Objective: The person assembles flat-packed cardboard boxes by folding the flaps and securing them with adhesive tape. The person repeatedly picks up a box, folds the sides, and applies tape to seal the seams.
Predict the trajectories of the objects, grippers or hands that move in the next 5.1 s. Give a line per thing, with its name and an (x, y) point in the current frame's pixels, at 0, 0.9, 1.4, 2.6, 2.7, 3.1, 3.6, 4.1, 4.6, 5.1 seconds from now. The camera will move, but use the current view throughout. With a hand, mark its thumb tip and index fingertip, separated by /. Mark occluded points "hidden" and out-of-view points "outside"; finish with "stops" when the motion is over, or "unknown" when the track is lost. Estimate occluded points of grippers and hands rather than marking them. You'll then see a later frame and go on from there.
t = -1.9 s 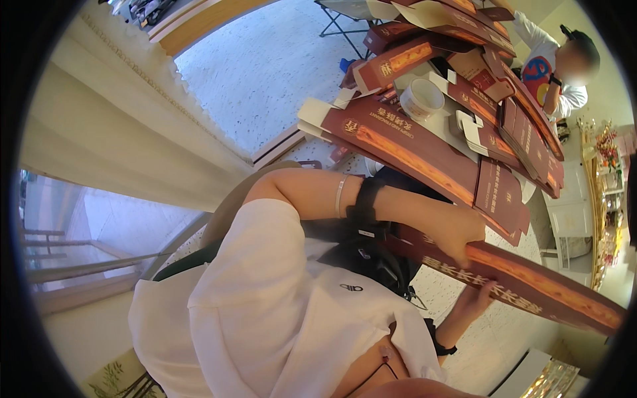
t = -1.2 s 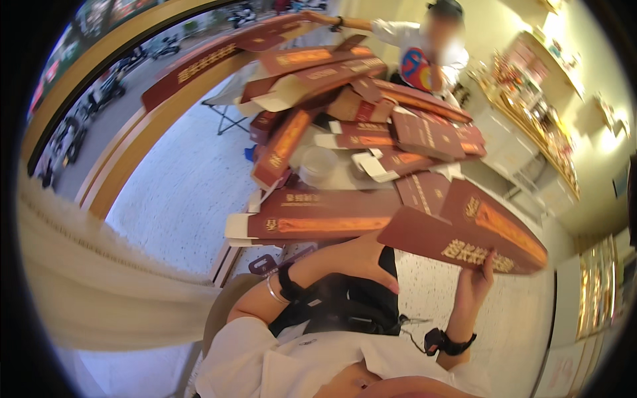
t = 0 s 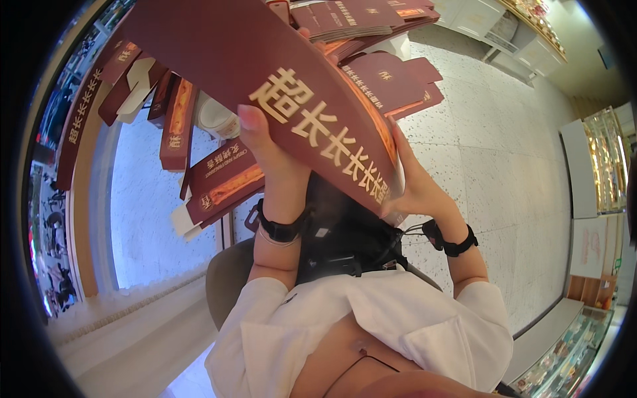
long maroon cardboard box: (274, 95) (230, 111) (230, 79) (439, 162) (437, 163) (415, 141) (422, 137) (443, 142) (450, 147) (461, 157)
left hand: (246, 112)/(279, 39) (200, 134)/(212, 86) (356, 213)/(338, 116) (424, 141)/(416, 95) (416, 142)/(423, 110) (397, 136)/(411, 110) (452, 183)/(414, 100) (468, 188)/(426, 101) (478, 186)/(435, 106) (482, 191)/(445, 110)
right hand: (377, 214)/(396, 121) (361, 230)/(365, 130) (352, 211)/(367, 110) (440, 180)/(468, 80) (436, 172)/(465, 79) (416, 147)/(418, 86) (460, 163)/(426, 85) (460, 174)/(450, 125) (478, 172)/(463, 136) (473, 172)/(463, 140)

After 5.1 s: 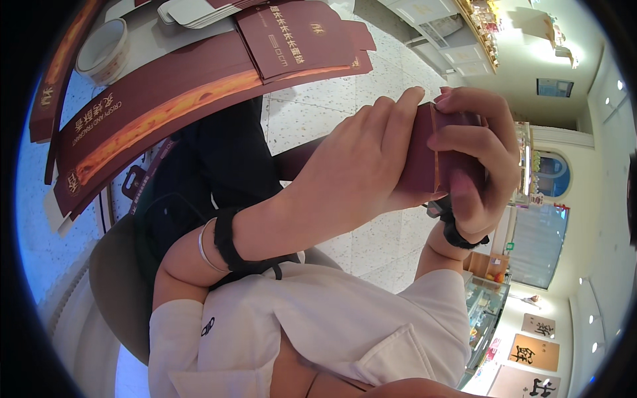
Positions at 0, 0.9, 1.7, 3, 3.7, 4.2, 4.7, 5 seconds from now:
long maroon cardboard box: (423, 154) (429, 145) (413, 148) (209, 175) (178, 192) (400, 100) (227, 189) (212, 206)
white roll of adhesive tape: (104, 52) (104, 52) (104, 52) (104, 52) (106, 48) hidden (87, 183) (161, 180)
left hand: (427, 191)/(419, 93) (430, 163)/(444, 95) (421, 136)/(448, 88) (248, 214)/(201, 102) (114, 86)/(104, 48) unknown
right hand: (444, 181)/(440, 138) (492, 162)/(484, 118) (436, 138)/(447, 121) (302, 253)/(299, 107) (194, 224)/(148, 174) (406, 128)/(410, 61) (196, 252)/(166, 235) (191, 157)/(187, 177)

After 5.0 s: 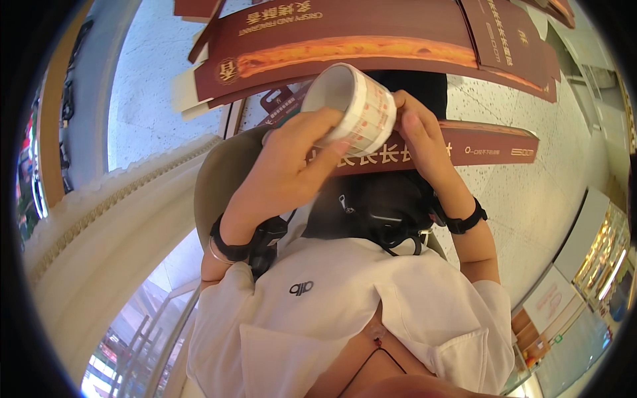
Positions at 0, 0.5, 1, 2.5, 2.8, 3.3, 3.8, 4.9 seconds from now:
white roll of adhesive tape: (349, 109) (361, 108) (365, 109) (360, 102) (356, 102) (345, 99) (277, 75) hidden
strip of clear tape with white tab: hidden hidden hidden (394, 118) (397, 118) (417, 112) (419, 108) (371, 106)
left hand: (342, 143)/(347, 121) (366, 145)/(363, 126) (372, 153)/(378, 132) (380, 133)/(376, 117) (373, 126)/(368, 113) (353, 119)/(350, 109) (252, 99)/(247, 83) (280, 164)/(266, 137)
right hand: (402, 105)/(381, 121) (379, 123)/(406, 117) (377, 146)/(401, 135) (397, 120)/(400, 116) (405, 118)/(406, 119) (444, 107)/(435, 117) (447, 103)/(438, 107) (392, 95)/(387, 106)

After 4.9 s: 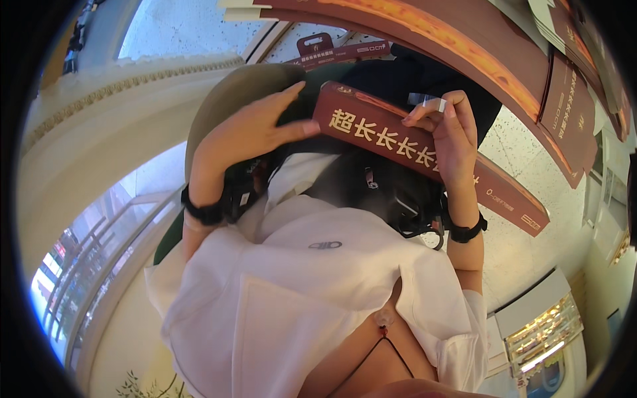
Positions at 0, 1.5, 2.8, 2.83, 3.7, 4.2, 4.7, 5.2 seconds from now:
long maroon cardboard box: (423, 149) (479, 276) (492, 287) (490, 289) (508, 319) (503, 316) (500, 316) (474, 304)
strip of clear tape with white tab: (426, 101) (554, 373) (546, 352) (545, 352) (561, 383) (547, 378) (543, 380) (531, 370)
left hand: (307, 115)/(302, 81) (341, 285)/(463, 299) (387, 252)/(510, 324) (387, 252)/(507, 326) (413, 320)/(562, 342) (432, 317)/(548, 330) (407, 315)/(499, 343) (389, 316)/(454, 345)

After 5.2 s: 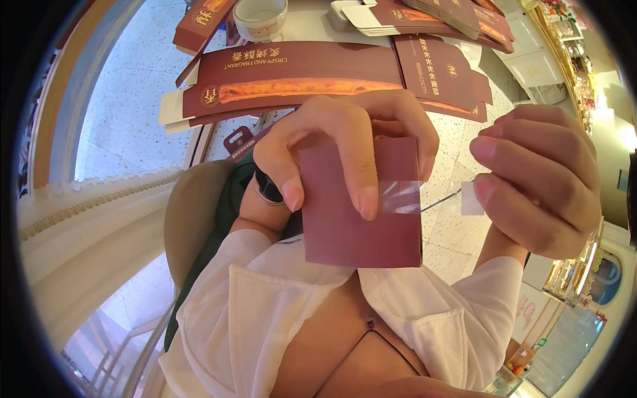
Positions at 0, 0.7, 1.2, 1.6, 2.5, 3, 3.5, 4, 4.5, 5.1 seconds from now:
long maroon cardboard box: (360, 204) (347, 206) (336, 190) (366, 152) (505, 182) (457, 140) (355, 180) (372, 179) stops
short maroon cardboard sleeve: (436, 72) (436, 72) (436, 72) (436, 72) (437, 71) outside (301, 41) (336, 77) (338, 68) (336, 82)
strip of clear tape with white tab: (426, 197) (408, 199) (381, 176) hidden hidden hidden hidden hidden hidden hidden
left hand: (278, 206)/(337, 215) (283, 205)/(318, 213) (265, 220)/(337, 200) (370, 208)/(381, 126) (413, 96)/(419, 72) outside (213, 76)/(236, 67) (255, 99)/(272, 91) (262, 97)/(277, 86) (254, 105)/(265, 95)
right hand: (472, 184)/(492, 178) (448, 184)/(456, 186) (415, 169)/(412, 171) (369, 206)/(410, 112) (497, 196)/(518, 184) (465, 191)/(493, 152) (330, 157)/(314, 130) (393, 110)/(340, 94) (388, 107)/(363, 82) (378, 124)/(393, 86)

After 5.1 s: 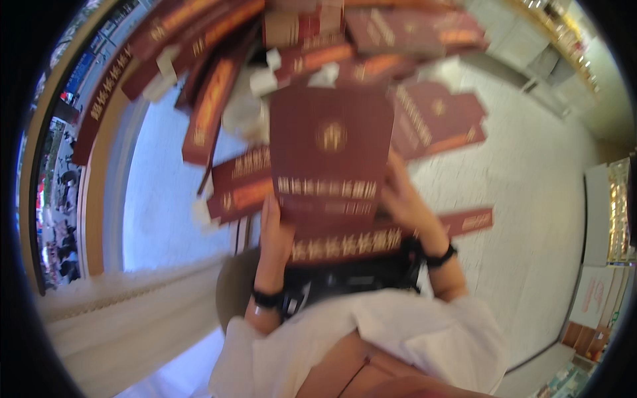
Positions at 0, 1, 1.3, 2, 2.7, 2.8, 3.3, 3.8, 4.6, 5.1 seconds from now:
short maroon cardboard sleeve: (328, 161) (343, 202) (363, 179) (334, 244) (340, 241) (340, 242) (329, 266) (331, 297) (336, 283) (335, 266)
left hand: (267, 198)/(277, 185) (292, 200)/(309, 180) (320, 210)/(317, 177) (303, 228)/(313, 180) (288, 208)/(278, 167) (287, 207)/(283, 168) (272, 237)/(297, 210) (318, 299)/(321, 231) (330, 276)/(326, 245) (323, 239)/(326, 254)
right hand: (377, 188)/(379, 147) (376, 218)/(359, 204) (380, 194)/(391, 167) (370, 227)/(349, 222) (343, 225)/(333, 206) (346, 224)/(335, 209) (344, 224)/(330, 213) (343, 245)/(325, 239) (342, 247)/(335, 236) (334, 227)/(327, 220)

